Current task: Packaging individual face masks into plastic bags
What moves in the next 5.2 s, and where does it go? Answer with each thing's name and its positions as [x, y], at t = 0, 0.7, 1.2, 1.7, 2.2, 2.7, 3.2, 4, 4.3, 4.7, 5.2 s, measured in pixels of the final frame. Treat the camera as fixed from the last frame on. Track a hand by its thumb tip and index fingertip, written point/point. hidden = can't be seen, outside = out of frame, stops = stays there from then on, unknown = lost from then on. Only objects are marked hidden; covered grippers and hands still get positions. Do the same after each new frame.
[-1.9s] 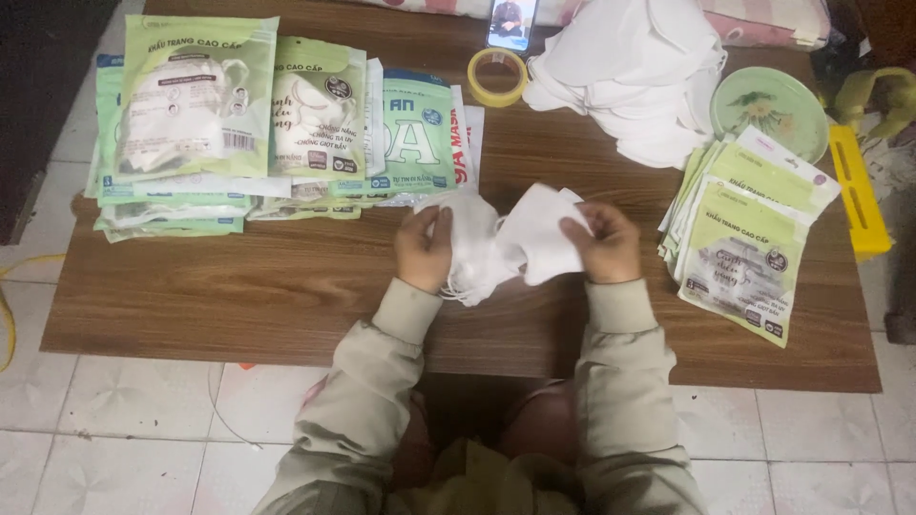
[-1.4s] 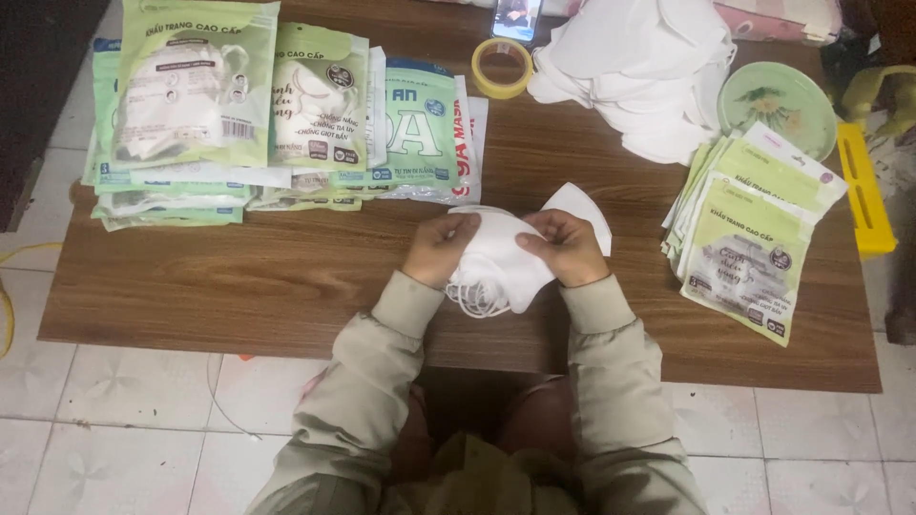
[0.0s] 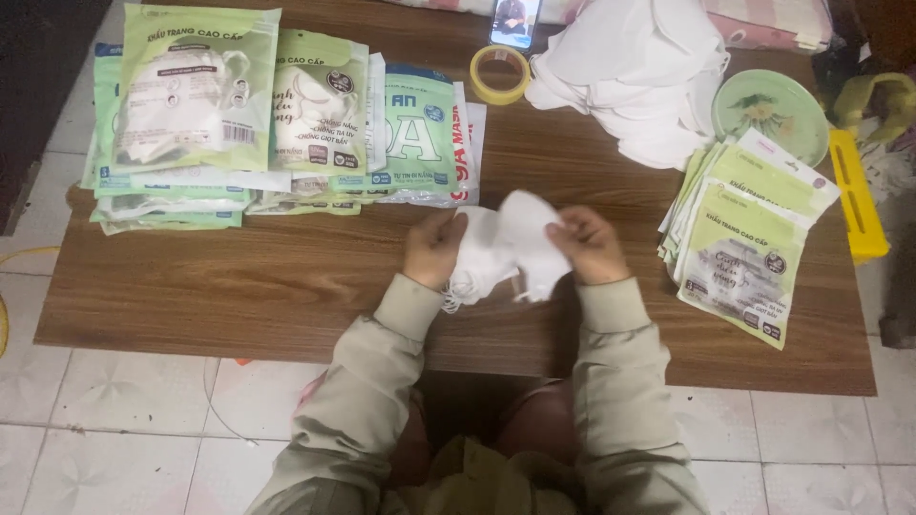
stack of white face masks: [475, 255] [441, 207] [447, 216] [471, 234] [474, 238] [473, 237] [479, 257] [494, 258] [485, 249] [485, 249] [470, 242]
small stack of white face masks: hidden [465, 266] [518, 235] [580, 230] [628, 231] stops
white face mask: hidden hidden hidden hidden [556, 227] [555, 223] [493, 252] hidden hidden hidden hidden
left hand: [467, 217]/[465, 214] [388, 188]/[395, 180] [403, 193]/[408, 184] [441, 204]/[447, 197] [450, 211]/[456, 205] [449, 211]/[456, 204] [463, 211]/[473, 214] [476, 232]/[493, 223] [462, 226]/[480, 217] [461, 231]/[482, 223] [476, 223]/[470, 220]
right hand: [544, 223]/[554, 212] [455, 268]/[459, 263] [506, 256]/[512, 254] [559, 241]/[572, 205] [563, 233]/[581, 210] [584, 205]/[586, 198] [510, 230]/[511, 224] [525, 222]/[523, 215] [551, 239]/[573, 207] [547, 243]/[574, 203] [556, 232]/[564, 221]

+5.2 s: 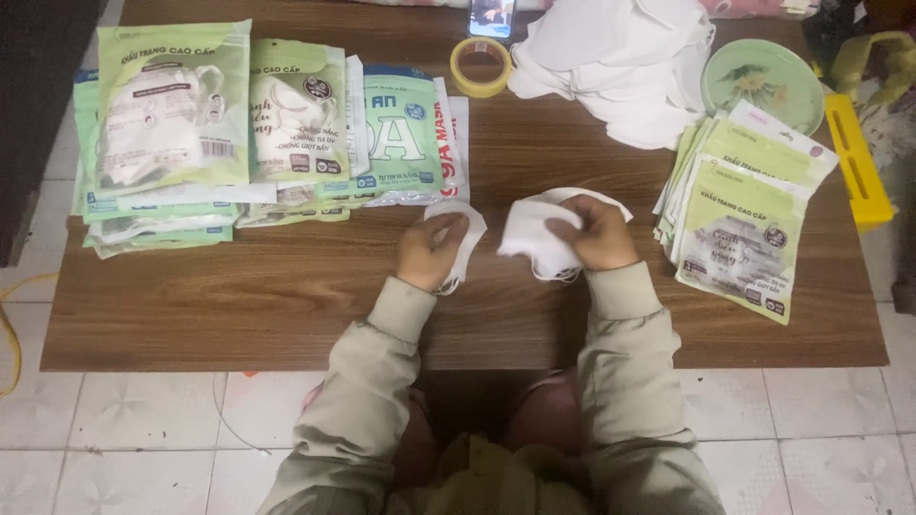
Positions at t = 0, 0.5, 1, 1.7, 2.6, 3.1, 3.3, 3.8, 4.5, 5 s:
stack of white face masks: [461, 243] [466, 244] [475, 251] [467, 244] [476, 250] [473, 252] [463, 247] [475, 263] [480, 258] [477, 248]
white face mask: [538, 236] [554, 223] [555, 222] [552, 223] hidden hidden hidden hidden hidden hidden
white face mask: hidden hidden hidden hidden hidden [551, 223] [550, 226] [493, 248] hidden hidden
white face mask: hidden hidden hidden hidden hidden hidden hidden hidden [554, 221] [570, 205]
left hand: [464, 224]/[460, 221] [455, 222]/[454, 221] [452, 219]/[455, 223] [452, 218]/[451, 223] [456, 221]/[456, 221] [457, 226]/[458, 227] [453, 222]/[450, 224] [458, 217]/[463, 223] [454, 219]/[451, 225] [448, 212]/[453, 219]
right hand: [547, 228]/[554, 215] [554, 220]/[560, 203] [561, 232]/[577, 205] [564, 213]/[572, 205] [564, 218]/[578, 193] [562, 225]/[580, 202] [566, 210]/[573, 203] [514, 222]/[518, 218] [560, 230]/[588, 199] [594, 192]/[605, 186]

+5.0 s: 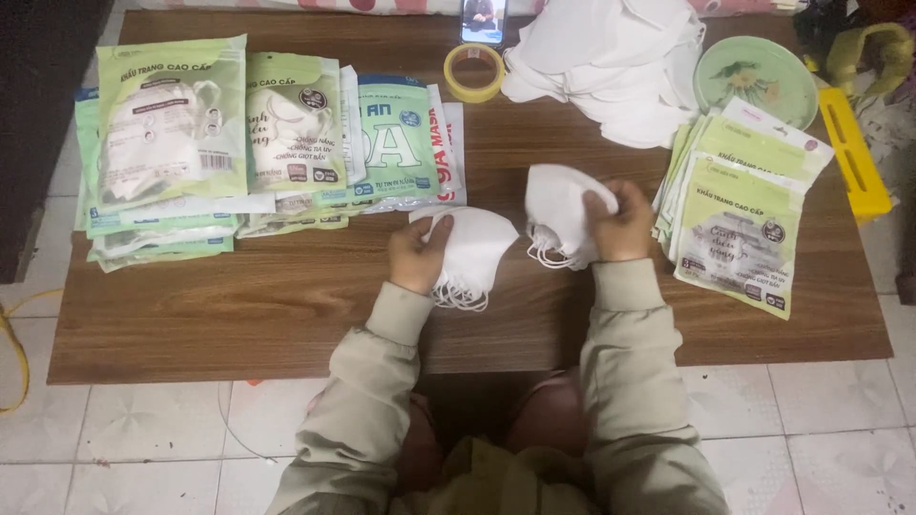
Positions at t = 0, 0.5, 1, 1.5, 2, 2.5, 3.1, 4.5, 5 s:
stack of white face masks: [472, 252] [468, 262] [489, 266] [478, 254] [473, 261] [478, 251] [482, 245] [473, 261] [470, 251]
white face mask: [564, 206] [484, 245] hidden hidden hidden hidden hidden hidden hidden
white face mask: hidden hidden [568, 217] [569, 221] [492, 247] hidden hidden hidden hidden
left hand: [442, 217]/[447, 223] [451, 215]/[454, 220] [474, 232]/[469, 232] [451, 220]/[451, 219] [449, 215]/[458, 213] [446, 222]/[444, 206] [455, 226]/[449, 206] [460, 225]/[458, 226] [440, 215]/[448, 212]
right hand: [588, 192]/[598, 186] [500, 224]/[507, 217] [568, 227]/[599, 195] [594, 209]/[602, 204] [515, 230]/[523, 219] [571, 213]/[587, 195] [584, 224]/[598, 201] [563, 233]/[592, 199] [583, 201]/[588, 196]

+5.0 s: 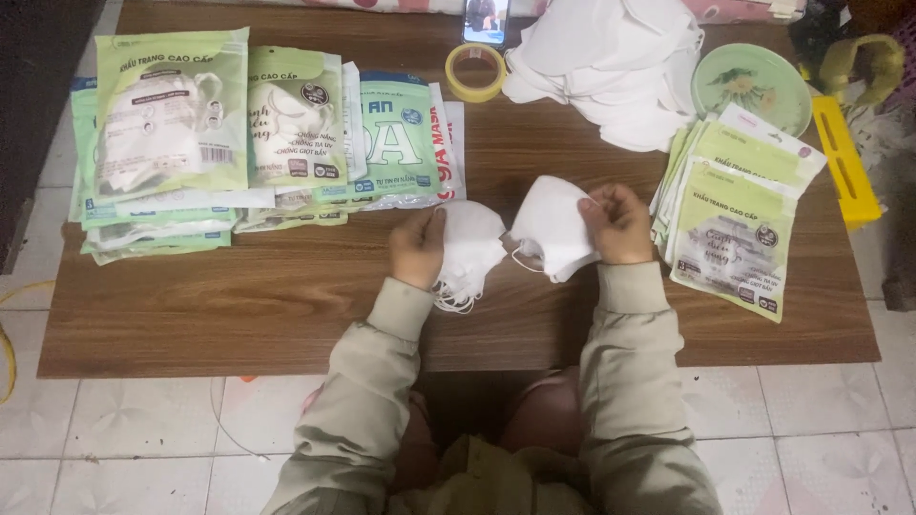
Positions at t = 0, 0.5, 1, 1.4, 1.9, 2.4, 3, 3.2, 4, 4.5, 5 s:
stack of white face masks: [468, 250] [471, 267] [471, 248] [471, 246] [468, 249] [467, 251] [464, 252] [457, 260] [464, 266] [469, 268] [455, 233]
white face mask: [555, 225] [495, 251] hidden hidden hidden hidden hidden hidden hidden hidden hidden
white face mask: hidden hidden hidden hidden [550, 239] [549, 242] [550, 224] [509, 249] [493, 255] [494, 258] hidden
white face mask: hidden hidden hidden hidden hidden hidden hidden hidden [573, 231] [573, 231] [554, 238]
left hand: [439, 213]/[447, 211] [457, 218]/[467, 221] [443, 213]/[453, 214] [430, 208]/[444, 209] [435, 210]/[448, 213] [437, 214]/[448, 215] [438, 215]/[446, 216] [448, 215]/[455, 216] [455, 225]/[465, 227] [471, 233]/[477, 233] [407, 202]/[413, 195]
right hand: [581, 203]/[586, 198] [513, 227]/[516, 223] [564, 217]/[569, 207] [565, 236]/[578, 217] [566, 239]/[574, 225] [569, 239]/[576, 222] [566, 221]/[571, 202] [518, 240]/[522, 221] [497, 238]/[504, 234] [495, 243]/[503, 238] [565, 240]/[588, 219]

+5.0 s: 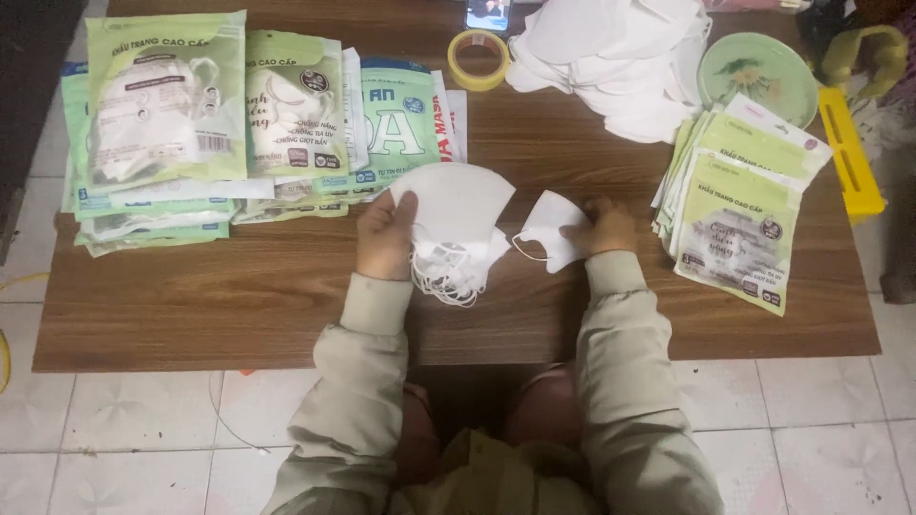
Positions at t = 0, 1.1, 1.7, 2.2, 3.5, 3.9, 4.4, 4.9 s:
stack of white face masks: [455, 225] [470, 253] [412, 193] [462, 222] [468, 232] [464, 242] [477, 242] [477, 241]
small stack of white face masks: hidden hidden [451, 255] [555, 215] [567, 217] stops
white face mask: [554, 230] [490, 244] hidden hidden hidden hidden hidden hidden
white face mask: hidden hidden hidden hidden [554, 217] [505, 238] hidden hidden
left hand: [407, 193]/[412, 186] [462, 215]/[470, 214] [370, 180]/[374, 170] [429, 199]/[431, 190] [447, 208]/[452, 202] [459, 211]/[463, 204] stops
right hand: [565, 232]/[588, 211] [495, 242]/[504, 214] [429, 291]/[431, 258] [538, 238]/[534, 228] [574, 206]/[579, 195] [526, 215]/[530, 207] [521, 216]/[522, 200] [550, 225]/[575, 188]

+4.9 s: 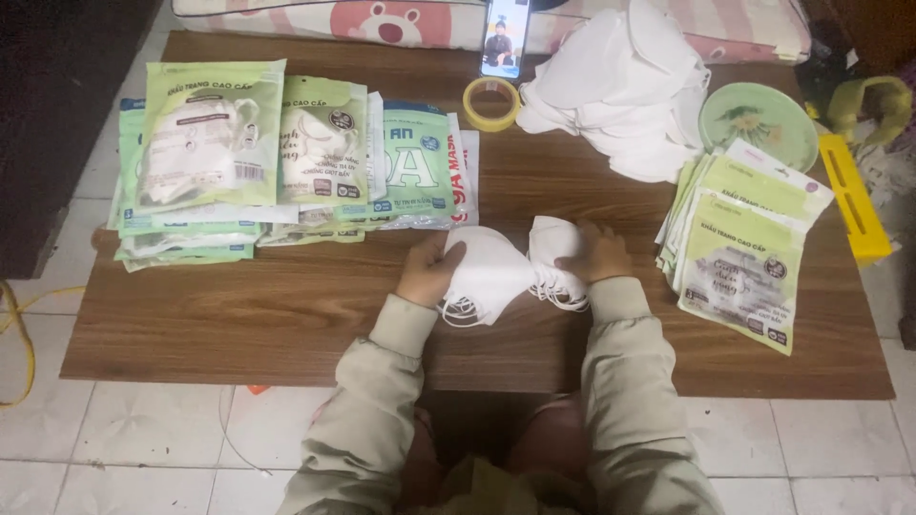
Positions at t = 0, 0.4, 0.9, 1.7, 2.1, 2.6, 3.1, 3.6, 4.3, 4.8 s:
stack of white face masks: [484, 272] [479, 271] [473, 273] [485, 269] [487, 264] [466, 265] [480, 270] [473, 266] [464, 265] [477, 283]
white face mask: hidden [554, 249] [515, 270] hidden hidden hidden hidden hidden hidden hidden
white face mask: hidden hidden hidden hidden hidden hidden hidden [550, 250] [548, 246] [497, 282]
left hand: [463, 246]/[465, 238] [459, 244]/[461, 237] [466, 242]/[467, 232] [454, 238]/[445, 208] [465, 247]/[460, 222] [451, 247]/[461, 241] [457, 254]/[469, 243] [459, 250]/[465, 241] [455, 239]/[453, 244] [481, 249]/[481, 251]
right hand: [555, 259]/[580, 224] [562, 256]/[578, 231] [535, 247]/[539, 235] [552, 270]/[575, 228] [552, 258]/[581, 217] [548, 264]/[566, 237] [558, 254]/[576, 226] [568, 240]/[575, 228] [582, 235]/[585, 227] [509, 258]/[512, 246]

